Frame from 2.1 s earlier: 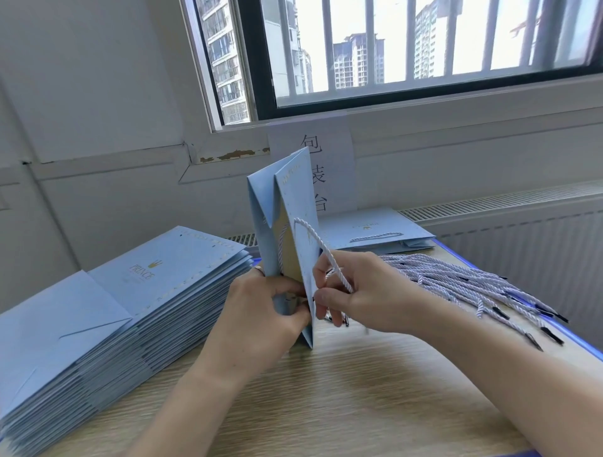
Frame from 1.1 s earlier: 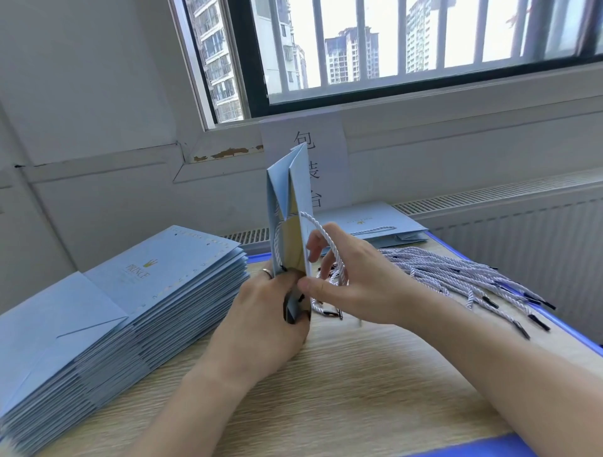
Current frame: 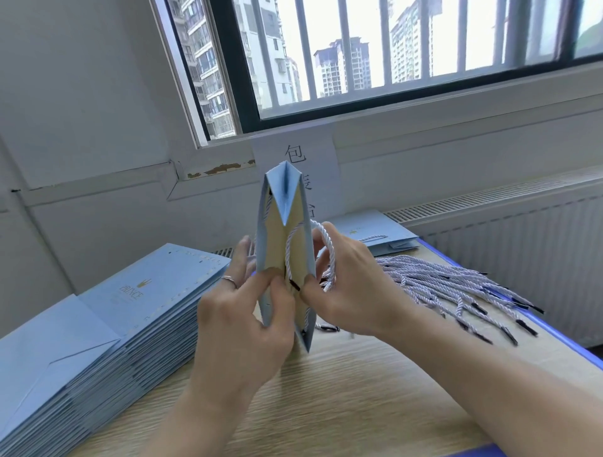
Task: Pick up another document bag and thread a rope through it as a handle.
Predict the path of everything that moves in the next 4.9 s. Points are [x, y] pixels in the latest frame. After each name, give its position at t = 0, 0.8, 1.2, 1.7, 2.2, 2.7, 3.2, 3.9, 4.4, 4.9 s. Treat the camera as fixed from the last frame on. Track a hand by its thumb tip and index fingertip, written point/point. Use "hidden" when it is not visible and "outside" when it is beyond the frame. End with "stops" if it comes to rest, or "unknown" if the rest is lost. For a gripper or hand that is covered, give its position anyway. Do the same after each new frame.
light blue paper bag: [285, 250] [262, 260] [267, 256] [267, 254] [265, 254] [261, 256] [254, 254] [241, 259] [202, 232] [262, 238]
white braided rope with black tips: [328, 245] [291, 258] [288, 259] [286, 261] [287, 259] [281, 263] [272, 272] [250, 281] [205, 267] [281, 256]
left hand: [279, 275]/[293, 287] [257, 263]/[260, 268] [282, 288]/[283, 305] [273, 268]/[274, 292] [277, 274]/[280, 295] [275, 284]/[284, 298] [272, 300]/[272, 313] [181, 226]/[168, 229] [115, 259]/[115, 254] [214, 274]/[203, 270]
right hand: [302, 276]/[303, 257] [288, 293]/[326, 296] [294, 288]/[329, 308] [292, 289]/[327, 312] [288, 285]/[323, 309] [284, 288]/[318, 310] [289, 321]/[319, 328] [283, 330]/[310, 335] [275, 277]/[284, 273] [342, 243]/[338, 235]

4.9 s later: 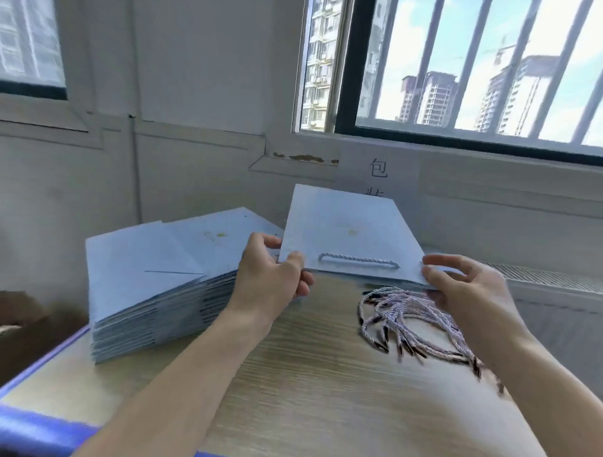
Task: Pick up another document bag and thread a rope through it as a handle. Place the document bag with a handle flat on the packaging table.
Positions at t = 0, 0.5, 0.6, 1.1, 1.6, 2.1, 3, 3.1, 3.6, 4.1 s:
light blue paper bag: [347, 236] [428, 216] [430, 226] [409, 258] [409, 260] [409, 262] [409, 254] stops
white braided rope with black tips: [358, 259] [441, 228] [440, 236] [416, 273] [414, 277] [414, 279] [420, 267] [420, 267] hidden hidden
white braided rope with black tips: hidden hidden hidden hidden hidden hidden [401, 313] [394, 310] [399, 265] [405, 264]
left hand: [297, 251]/[287, 244] [390, 217]/[374, 226] [393, 227]/[378, 236] [381, 257]/[367, 245] [403, 270]/[378, 270] [381, 268]/[378, 272] [405, 335]/[410, 323] [388, 323]/[399, 316] [387, 266]/[394, 271] [382, 267]/[377, 276]
right hand: [421, 269]/[420, 261] [500, 238]/[494, 241] [499, 247]/[497, 252] [468, 276]/[459, 275] [426, 277]/[458, 293] [458, 286]/[452, 291] [400, 317]/[388, 305] [397, 315]/[390, 310] [411, 270]/[408, 269] [426, 262]/[424, 261]

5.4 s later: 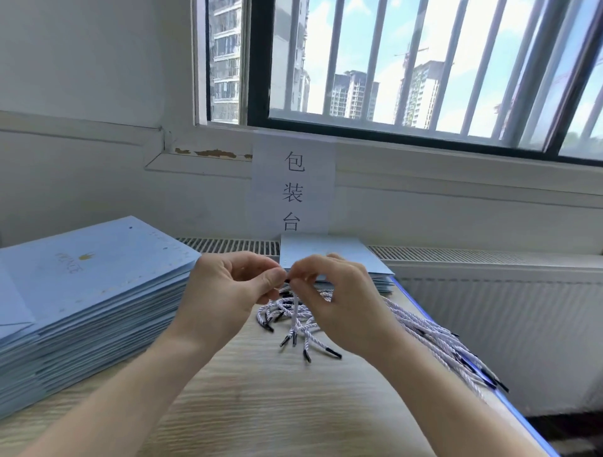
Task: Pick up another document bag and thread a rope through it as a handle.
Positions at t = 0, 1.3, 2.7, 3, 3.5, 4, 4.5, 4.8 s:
light blue paper bag: [66, 273] [149, 232] [207, 283] [218, 276] [206, 273] [205, 268] [219, 267] [219, 269]
white braided rope with black tips: [294, 294] [346, 324] hidden hidden hidden [286, 357] [243, 253] [244, 247]
left hand: [284, 273]/[283, 271] [96, 256]/[171, 261] [132, 194]/[154, 152] [210, 255]/[165, 226] [181, 259]/[215, 249] [197, 239]/[212, 254] [232, 243]/[235, 236] [239, 249]/[231, 227]
right hand: [293, 281]/[289, 278] [334, 245]/[329, 254] [184, 297]/[215, 308] [193, 283]/[213, 310] [206, 290]/[227, 307] [244, 261]/[258, 283] [245, 252]/[236, 274] [246, 240]/[236, 271]

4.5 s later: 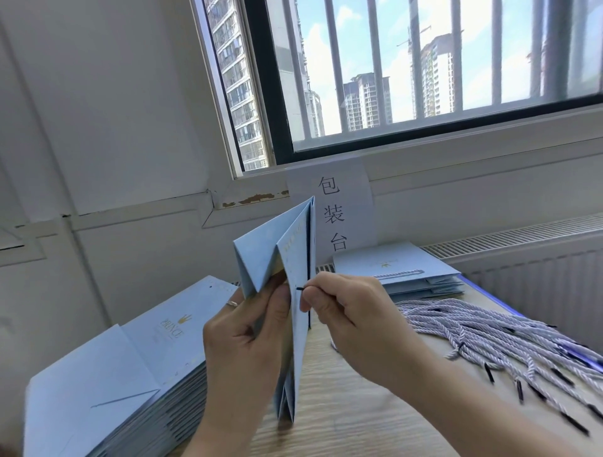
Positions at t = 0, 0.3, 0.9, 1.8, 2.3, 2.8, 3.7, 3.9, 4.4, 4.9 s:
light blue paper bag: [283, 302] [280, 305] [284, 310] [300, 297] [281, 303] [292, 302] [271, 299] [270, 298] [273, 296] [276, 297]
white braided rope with black tips: [306, 289] [306, 285] [307, 291] [325, 303] [312, 301] [323, 295] [297, 317] [296, 321] [298, 307] [318, 296]
left hand: [297, 285]/[299, 280] [304, 289]/[294, 273] [292, 297]/[286, 272] [298, 306]/[308, 305] [273, 320]/[278, 322] [273, 354]/[277, 363] [281, 371]/[298, 365] [282, 370]/[293, 363] [287, 367]/[298, 361] [293, 367]/[303, 354]
right hand: [308, 288]/[305, 310] [307, 278]/[304, 308] [308, 284]/[310, 310] [311, 318]/[332, 326] [288, 336]/[315, 339] [308, 336]/[339, 344] [341, 386]/[346, 378] [328, 397]/[329, 378] [319, 366]/[328, 374] [313, 352]/[305, 358]

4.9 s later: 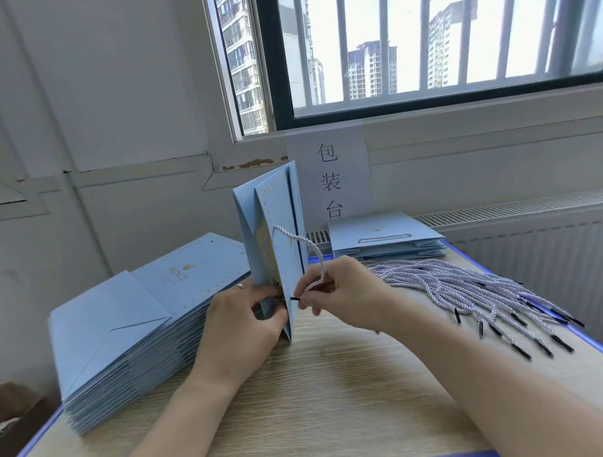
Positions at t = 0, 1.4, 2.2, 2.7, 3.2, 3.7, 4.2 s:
light blue paper bag: [275, 245] [273, 247] [303, 241] [297, 247] [295, 247] [287, 253] [287, 253]
white braided rope with black tips: [313, 247] [298, 239] [334, 247] [346, 234] [332, 237] [310, 256] [310, 253]
left hand: [288, 305]/[298, 294] [294, 315]/[292, 321] [292, 311]/[302, 323] [289, 284]/[301, 267] [303, 249]/[306, 252] [286, 275]/[284, 284] [287, 273]/[284, 289]
right hand: [306, 295]/[299, 300] [292, 321]/[303, 313] [292, 315]/[310, 322] [319, 298]/[349, 299] [317, 304]/[346, 301] [313, 318]/[342, 326] [320, 322]/[335, 339]

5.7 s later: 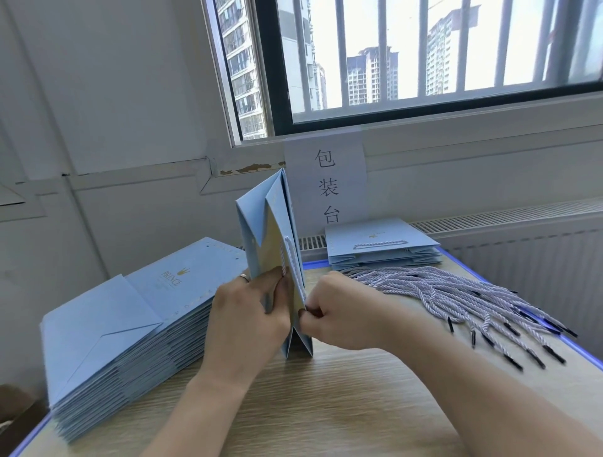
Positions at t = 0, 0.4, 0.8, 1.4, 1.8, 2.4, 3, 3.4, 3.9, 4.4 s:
light blue paper bag: [277, 259] [275, 259] [280, 252] [324, 217] [262, 234] [282, 246] [264, 264] [265, 261] [265, 254] [272, 250]
white braided rope with black tips: [294, 266] [292, 269] [288, 272] [300, 215] hidden hidden hidden hidden hidden hidden
white braided rope with black tips: hidden hidden hidden hidden hidden hidden hidden [346, 293] [339, 275] [317, 251]
left hand: [283, 281]/[291, 294] [287, 283]/[288, 292] [273, 297]/[268, 316] [261, 217]/[281, 202] [232, 196]/[230, 234] [278, 220]/[277, 250] [257, 252]/[253, 273] [260, 252]/[269, 253] [258, 251]/[276, 259] [272, 235]/[283, 264]
right hand: [304, 314]/[336, 316] [304, 317]/[336, 323] [284, 323]/[323, 341] [429, 198]/[423, 225] [273, 274]/[325, 299] [288, 295]/[322, 315] [301, 324]/[312, 332] [337, 303]/[324, 302] [316, 261]/[308, 263] [294, 231]/[286, 225]

